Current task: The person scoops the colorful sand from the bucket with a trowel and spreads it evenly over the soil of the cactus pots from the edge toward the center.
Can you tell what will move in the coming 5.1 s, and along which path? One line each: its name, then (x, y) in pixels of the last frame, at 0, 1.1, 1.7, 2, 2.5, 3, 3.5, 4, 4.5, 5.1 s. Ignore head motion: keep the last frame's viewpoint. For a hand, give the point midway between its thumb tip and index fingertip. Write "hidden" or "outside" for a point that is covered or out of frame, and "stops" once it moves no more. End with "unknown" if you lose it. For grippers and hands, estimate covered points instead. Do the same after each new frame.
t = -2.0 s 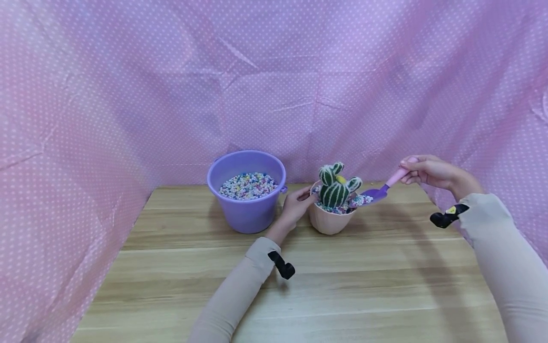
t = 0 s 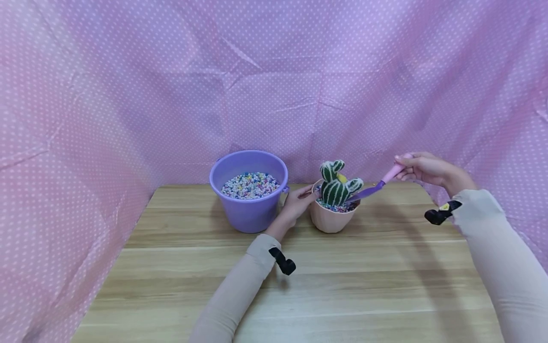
purple trowel with pink handle: (381, 184) (388, 180) (388, 176) (395, 174) (396, 153) (354, 140) (315, 147) (292, 157) (277, 171) (270, 176)
left hand: (316, 189) (315, 190) (313, 192) (313, 192) (313, 193) (313, 193) (304, 203) (209, 169) (209, 174) (209, 174)
right hand: (397, 164) (405, 158) (409, 158) (422, 156) (430, 142) (387, 123) (341, 127) (311, 137) (283, 150) (277, 156)

